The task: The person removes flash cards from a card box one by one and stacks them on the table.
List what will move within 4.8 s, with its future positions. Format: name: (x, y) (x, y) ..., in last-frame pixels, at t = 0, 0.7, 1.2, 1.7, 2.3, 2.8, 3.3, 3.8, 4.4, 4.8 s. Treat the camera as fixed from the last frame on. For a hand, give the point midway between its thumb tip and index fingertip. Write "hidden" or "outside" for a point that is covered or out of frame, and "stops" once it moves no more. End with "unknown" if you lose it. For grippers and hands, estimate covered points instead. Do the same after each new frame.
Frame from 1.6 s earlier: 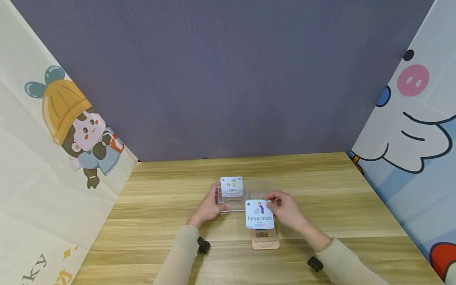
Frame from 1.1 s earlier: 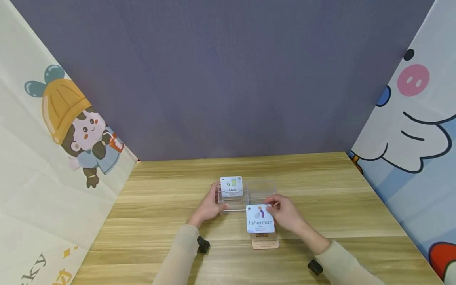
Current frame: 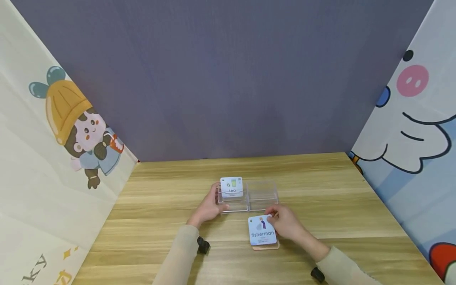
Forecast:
right hand: (270, 219) (271, 221) (272, 223) (273, 226) (272, 222) (269, 215) (265, 206) (262, 202) (258, 197) (255, 193)

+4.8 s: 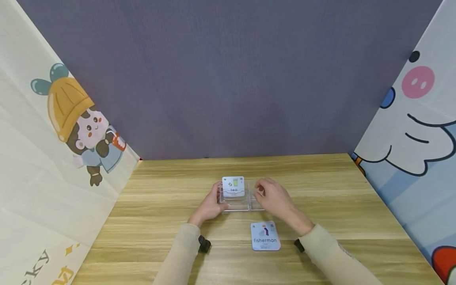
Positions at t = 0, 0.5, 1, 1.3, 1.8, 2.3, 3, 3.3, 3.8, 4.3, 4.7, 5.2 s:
right hand: (257, 193) (253, 190) (251, 186) (251, 183) (250, 180) (248, 177) (244, 176) (243, 176) stops

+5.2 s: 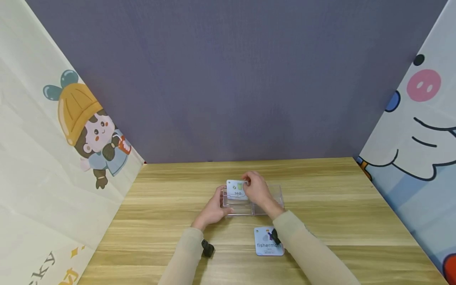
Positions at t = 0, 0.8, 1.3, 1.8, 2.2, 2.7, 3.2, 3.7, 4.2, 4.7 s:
pale blue tea flash card: (237, 190) (239, 189) (238, 189) (238, 188) (239, 185) (240, 182) (244, 183) (248, 185) (252, 189) (256, 192)
right hand: (245, 183) (245, 182) (245, 181) (246, 179) (247, 177) (249, 175) (252, 175) (255, 176) (260, 179) (264, 182)

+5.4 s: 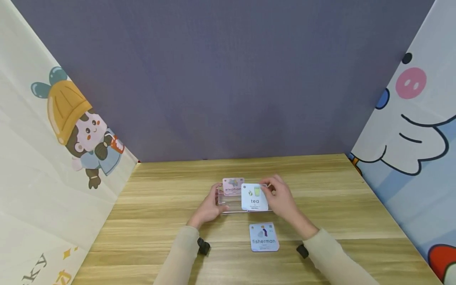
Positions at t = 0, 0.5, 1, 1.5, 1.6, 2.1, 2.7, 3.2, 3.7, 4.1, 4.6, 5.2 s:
pale blue tea flash card: (254, 197) (257, 202) (259, 206) (260, 210) (261, 212) (261, 220) (263, 227) (264, 233) (264, 234) stops
right hand: (263, 187) (266, 192) (268, 196) (269, 201) (269, 202) (270, 210) (271, 217) (270, 222) (269, 224) (270, 225) (270, 227) (270, 223)

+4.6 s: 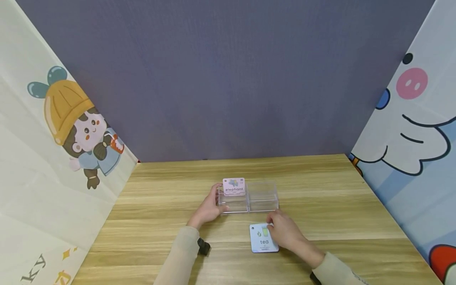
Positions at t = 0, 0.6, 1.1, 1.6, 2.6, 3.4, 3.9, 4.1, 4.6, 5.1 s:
right hand: (270, 228) (270, 223) (267, 217) (264, 207) (260, 194) (256, 188) (254, 184) (253, 183) (249, 181) (246, 179)

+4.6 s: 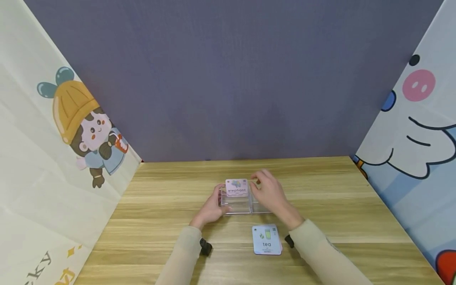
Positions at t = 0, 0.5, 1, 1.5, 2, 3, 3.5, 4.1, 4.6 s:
pink elephant flash card: (237, 188) (237, 188) (237, 188) (237, 188) (237, 188) (235, 189) (236, 186) (242, 171) (242, 179)
left hand: (230, 197) (229, 197) (229, 197) (229, 197) (229, 197) (229, 197) (229, 197) (235, 186) (232, 190)
right hand: (253, 182) (250, 180) (248, 179) (246, 179) (245, 180) (244, 183) (244, 180) (249, 164) (249, 170)

